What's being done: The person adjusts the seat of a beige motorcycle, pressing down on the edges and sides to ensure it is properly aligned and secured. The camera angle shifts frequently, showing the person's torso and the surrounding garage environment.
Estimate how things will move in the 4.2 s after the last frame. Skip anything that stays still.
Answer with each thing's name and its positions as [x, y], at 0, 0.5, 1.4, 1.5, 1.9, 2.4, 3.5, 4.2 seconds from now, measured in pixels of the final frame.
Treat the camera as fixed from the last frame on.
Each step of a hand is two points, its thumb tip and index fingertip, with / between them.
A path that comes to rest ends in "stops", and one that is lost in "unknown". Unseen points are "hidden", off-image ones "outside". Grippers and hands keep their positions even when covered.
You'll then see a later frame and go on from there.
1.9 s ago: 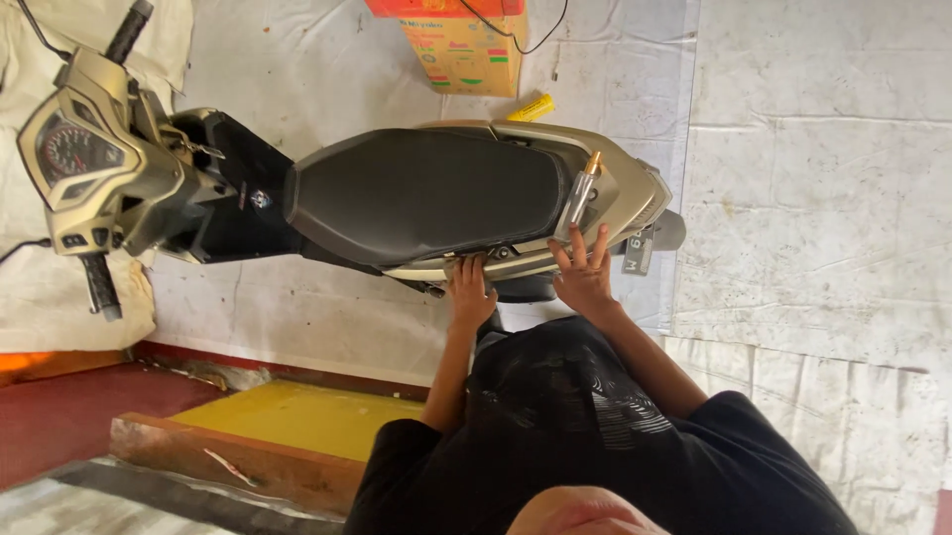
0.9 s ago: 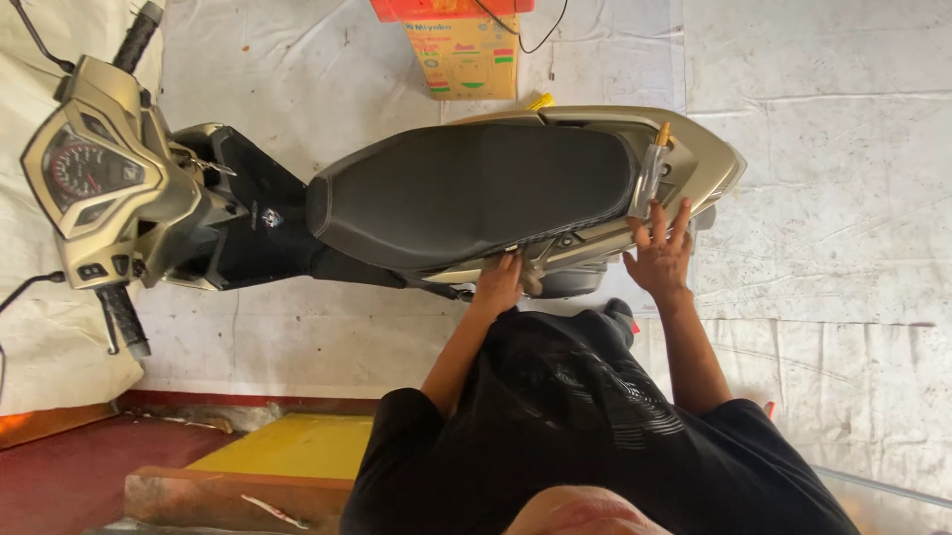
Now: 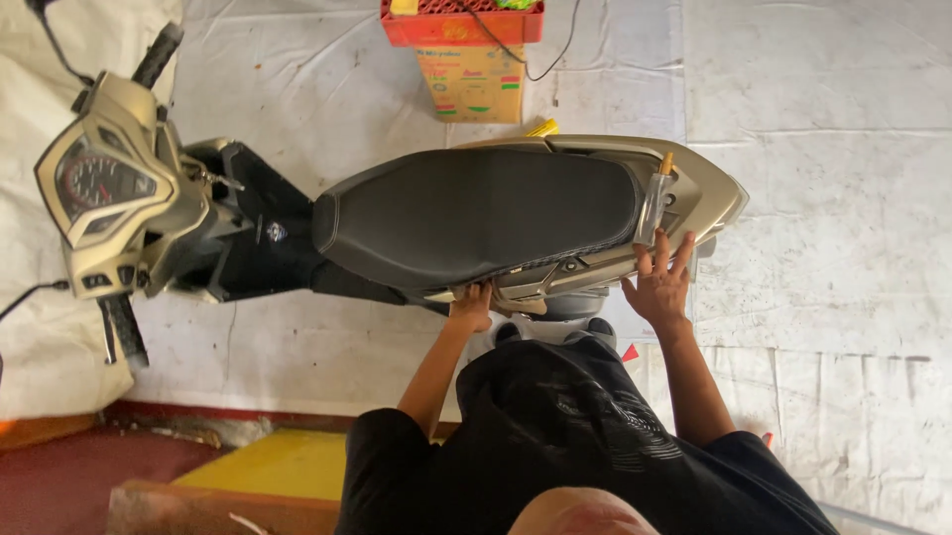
small grey-brown sandpaper piece: [467, 291] [506, 282] [471, 282] [473, 282] [503, 280] [510, 280] [481, 276] [489, 274]
left hand: [488, 314]/[489, 275] [551, 324]/[537, 269] [509, 297]/[479, 262] [503, 286]/[482, 262] [525, 299]/[517, 262] [550, 293]/[532, 261] [512, 285]/[487, 260] [517, 279]/[501, 252]
right hand: [623, 279]/[636, 240] [616, 284]/[625, 241] [616, 298]/[602, 247] [622, 299]/[606, 248] [623, 300]/[608, 249] [621, 294]/[606, 246] [616, 285]/[599, 242] [612, 284]/[595, 243]

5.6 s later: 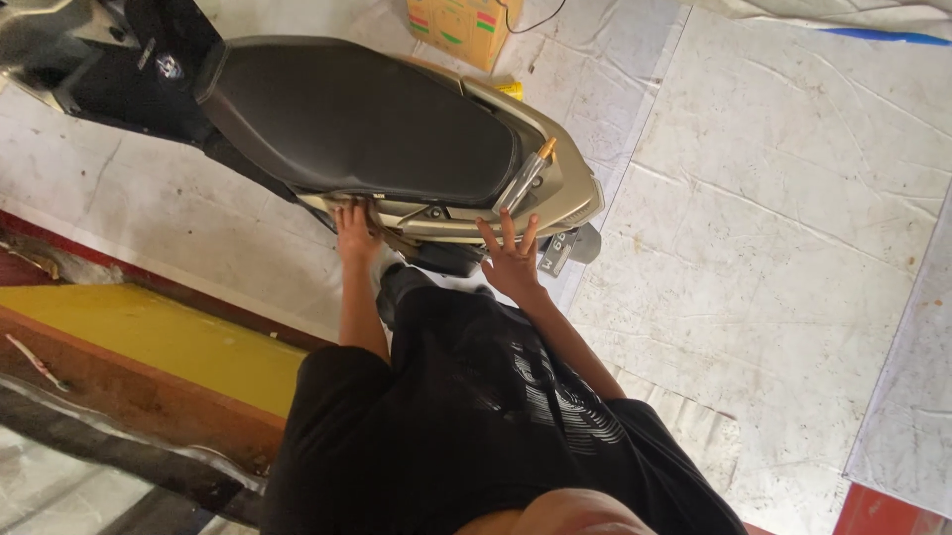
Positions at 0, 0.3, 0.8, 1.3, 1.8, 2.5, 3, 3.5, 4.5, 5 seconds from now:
small grey-brown sandpaper piece: [351, 210] [379, 220] [366, 210] [372, 221] [392, 220] [378, 220] [377, 212] [364, 218] [345, 212] [357, 221]
left hand: [386, 232]/[366, 192] [420, 243]/[404, 205] [398, 232]/[386, 193] [398, 236]/[386, 202] [420, 255]/[404, 215] [412, 241]/[387, 205] [404, 262]/[401, 208] [399, 259]/[395, 212] [377, 241]/[365, 199] [393, 247]/[384, 210]

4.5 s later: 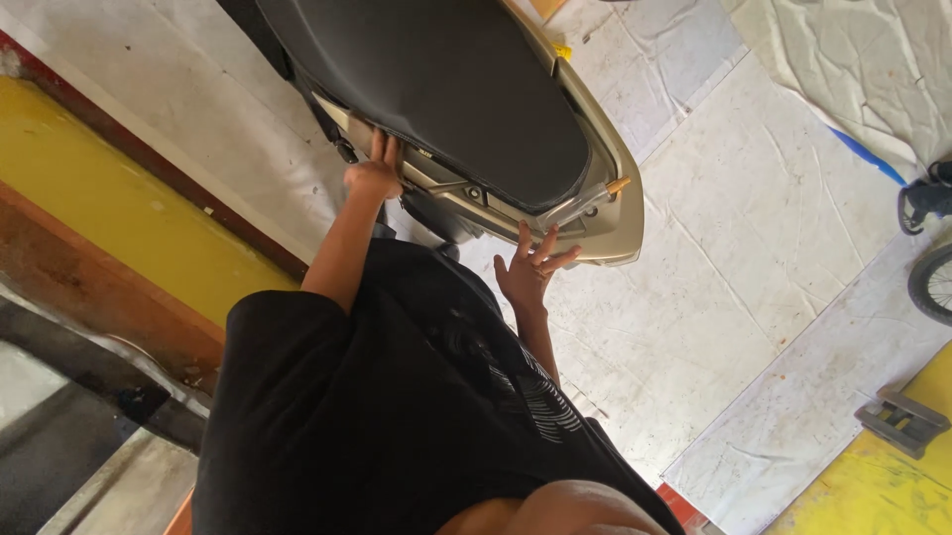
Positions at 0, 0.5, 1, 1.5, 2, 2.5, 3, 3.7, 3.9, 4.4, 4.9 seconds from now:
small grey-brown sandpaper piece: [363, 140] [367, 150] [327, 112] [356, 146] [349, 149] [350, 149] [376, 179] [382, 169] [373, 160] [371, 143] [346, 121]
left hand: [388, 188]/[390, 134] [396, 195]/[401, 150] [368, 165]/[356, 122] [386, 189]/[385, 158] [385, 191]/[381, 161] [383, 191]/[376, 157] [400, 209]/[410, 174] [423, 199]/[419, 177] [413, 186]/[410, 163] [389, 187]/[402, 148] [385, 175]/[379, 117]
right hand: [494, 256]/[522, 221] [495, 260]/[522, 225] [500, 261]/[529, 227] [496, 258]/[519, 226] [489, 253]/[522, 227] [487, 257]/[525, 231] [489, 262]/[523, 233] [480, 257]/[512, 228] [477, 264]/[510, 231] [486, 258]/[520, 229] [482, 265]/[517, 230]

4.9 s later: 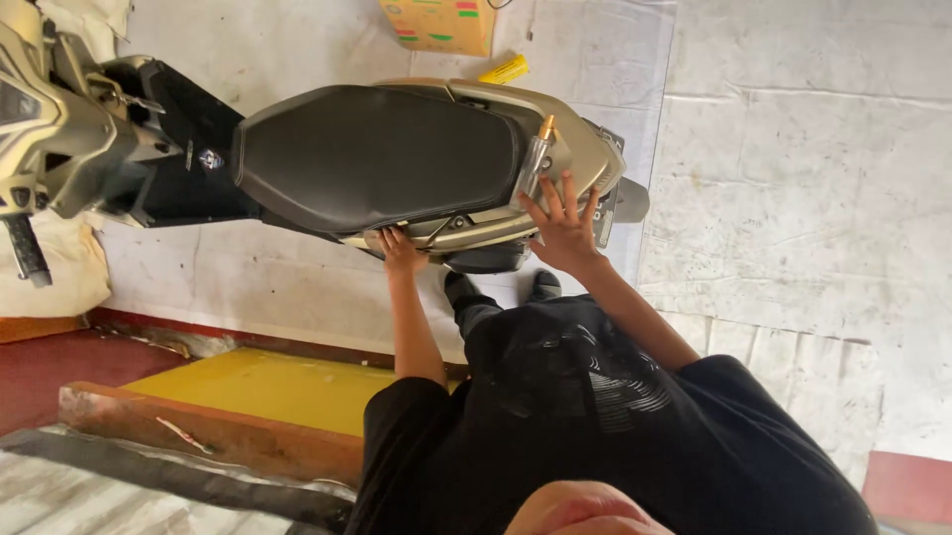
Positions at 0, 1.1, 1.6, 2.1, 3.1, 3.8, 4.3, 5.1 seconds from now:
small grey-brown sandpaper piece: [378, 239] [388, 247] [386, 244] [392, 249] [369, 251] [343, 244] [314, 246] [306, 248]
left hand: [432, 248]/[394, 217] [432, 266]/[411, 231] [433, 257]/[401, 222] [437, 262]/[427, 254] [411, 267]/[383, 232] [388, 257]/[360, 230] [355, 245]/[316, 231] [344, 264]/[315, 237]
right hand: [526, 245]/[520, 193] [529, 236]/[517, 193] [523, 235]/[512, 190] [524, 239]/[513, 194] [514, 228]/[505, 187] [499, 224]/[491, 176] [497, 223]/[494, 174] [491, 226]/[502, 180]

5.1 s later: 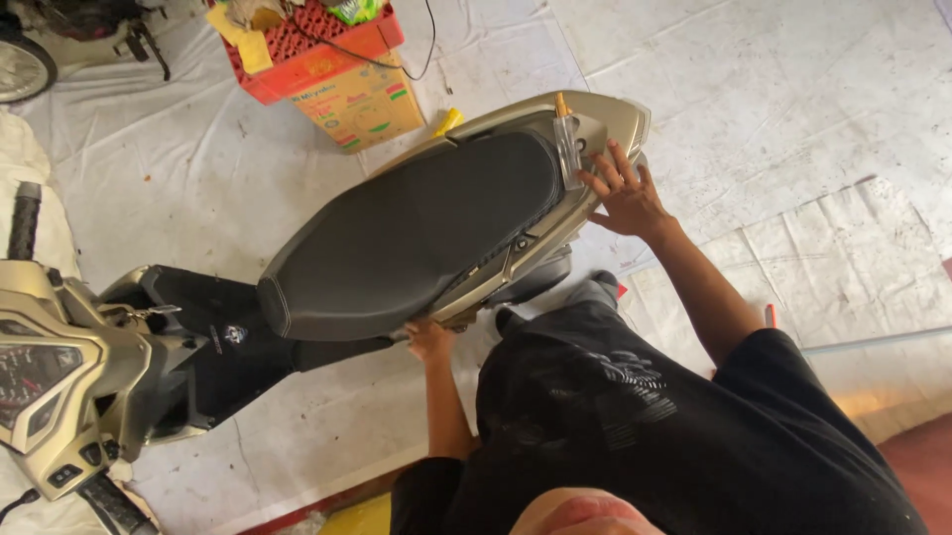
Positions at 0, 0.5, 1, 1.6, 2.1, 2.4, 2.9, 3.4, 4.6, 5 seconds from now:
small grey-brown sandpaper piece: [408, 330] [470, 305] [440, 318] [449, 315] [468, 306] [464, 310] [478, 299] [482, 299] [493, 287] [476, 291]
left hand: [448, 328]/[410, 316] [513, 297]/[476, 279] [488, 303]/[445, 290] [505, 296]/[447, 291] [510, 277]/[469, 278] [502, 289]/[466, 287] [526, 283]/[489, 273] [538, 292]/[499, 267] [540, 273]/[505, 257] [513, 272]/[473, 268]
right hand: [584, 217]/[576, 172] [600, 217]/[587, 166] [598, 230]/[578, 175] [616, 229]/[584, 184] [622, 227]/[589, 185] [618, 220]/[590, 180] [623, 217]/[597, 177] [624, 214]/[598, 173] [628, 210]/[602, 165] [633, 207]/[606, 163]

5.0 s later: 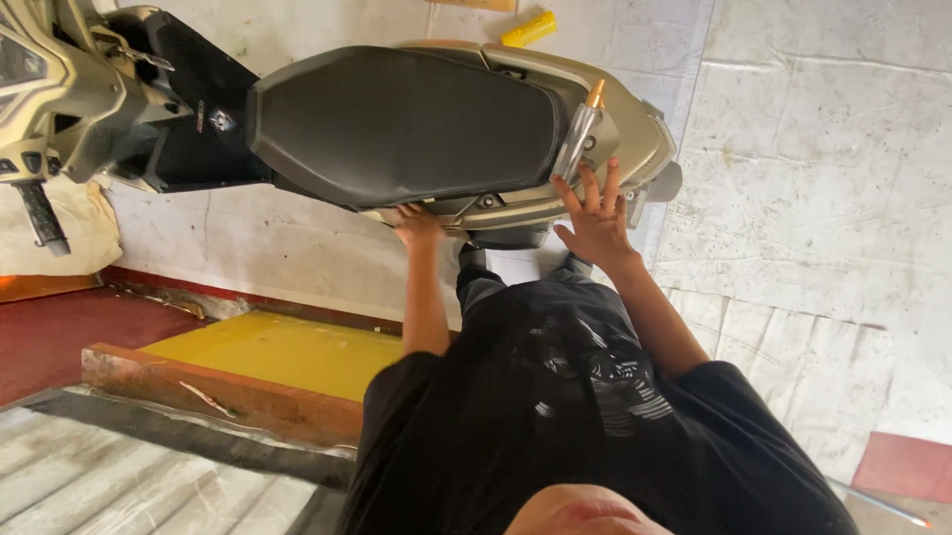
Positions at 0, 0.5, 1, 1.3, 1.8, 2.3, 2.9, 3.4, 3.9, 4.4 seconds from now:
small grey-brown sandpaper piece: [394, 215] [405, 217] [417, 218] [396, 214] [406, 219] [412, 220] [403, 219] [391, 216] [395, 218] [429, 216]
left hand: [438, 218]/[404, 192] [453, 224]/[423, 198] [461, 233]/[440, 201] [436, 205]/[412, 191] [447, 225]/[426, 197] [457, 240]/[432, 205] [442, 235]/[416, 201] [430, 225]/[400, 198] [443, 224]/[416, 195] [468, 208]/[456, 189]

